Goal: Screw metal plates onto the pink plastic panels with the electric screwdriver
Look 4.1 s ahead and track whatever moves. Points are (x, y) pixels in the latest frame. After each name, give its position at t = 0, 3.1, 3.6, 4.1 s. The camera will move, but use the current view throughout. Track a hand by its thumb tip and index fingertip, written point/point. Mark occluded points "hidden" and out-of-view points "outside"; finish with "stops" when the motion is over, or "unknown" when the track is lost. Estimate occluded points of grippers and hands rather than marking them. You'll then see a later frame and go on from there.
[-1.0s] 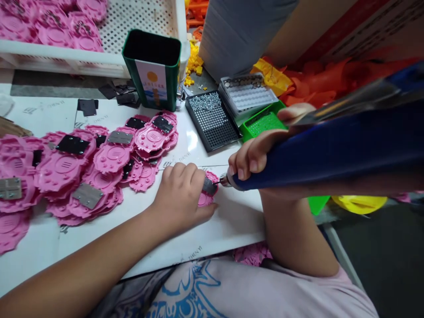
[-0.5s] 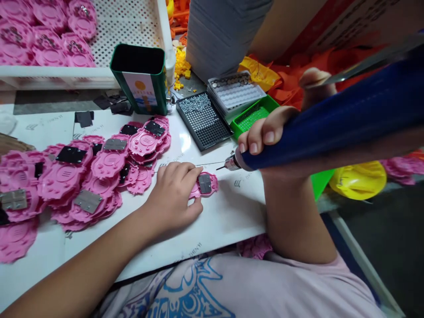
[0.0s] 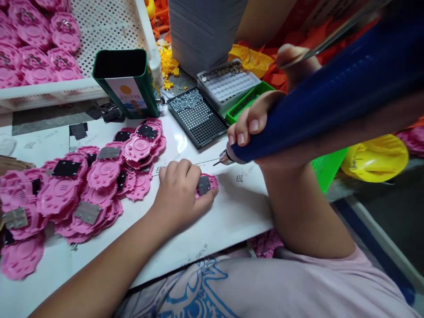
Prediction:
blue electric screwdriver: (328, 97) (247, 145) (233, 161) (216, 179)
left hand: (212, 187)/(198, 182) (216, 206)/(208, 170) (212, 203)/(208, 164) (210, 201)/(205, 183)

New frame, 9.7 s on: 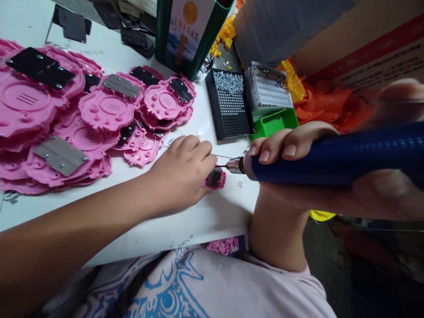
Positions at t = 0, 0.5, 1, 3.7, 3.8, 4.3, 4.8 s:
blue electric screwdriver: (338, 157) (390, 132) (413, 46) hidden hidden hidden hidden
left hand: (209, 181)/(208, 167) (209, 185)/(207, 167) (209, 186)/(210, 168) (212, 174)/(210, 176) (212, 175)/(211, 174) (210, 182)/(207, 165) (209, 181)/(205, 165)

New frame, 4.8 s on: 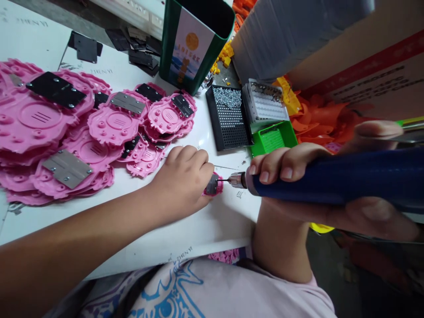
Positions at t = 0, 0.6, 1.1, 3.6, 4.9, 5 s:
blue electric screwdriver: hidden (410, 77) (394, 56) (358, 173) outside outside
left hand: (209, 191)/(205, 175) (210, 195)/(205, 175) (209, 194)/(205, 175) (213, 203)/(205, 178) unknown

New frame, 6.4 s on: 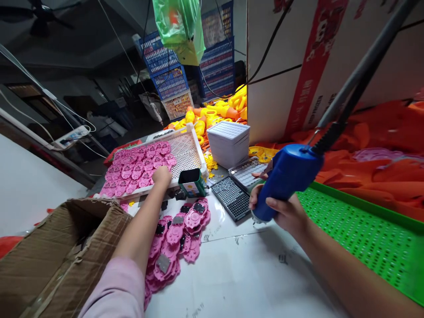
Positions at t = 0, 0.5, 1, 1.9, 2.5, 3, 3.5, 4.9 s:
blue electric screwdriver: (284, 181) (287, 183) (286, 184) (288, 182) (288, 179) (293, 171) (291, 174) (297, 174)
pink plastic panel: (167, 164) (169, 167) (229, 276) (231, 276) (231, 276) (231, 276) (237, 272) (241, 269)
dark metal plate: hidden hidden hidden hidden (167, 193) (228, 255) (239, 271) (240, 267)
left hand: (172, 173)/(166, 170) (170, 179)/(168, 179) (219, 298)/(233, 307) unknown
right hand: (265, 199)/(256, 186) (267, 205)/(260, 194) (266, 204)/(255, 181) (265, 203)/(258, 188) (264, 198)/(262, 189) (265, 194)/(256, 177) (266, 197)/(263, 189) (277, 195)/(265, 171)

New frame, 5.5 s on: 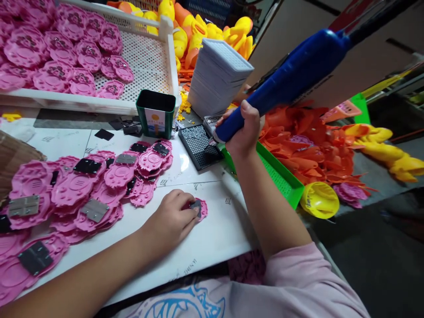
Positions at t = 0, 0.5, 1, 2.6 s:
blue electric screwdriver: (278, 87) (274, 88) (301, 98) (253, 173)
right hand: (243, 101)/(237, 108) (237, 103)/(231, 107) (273, 110)/(262, 94) (268, 205)/(237, 152)

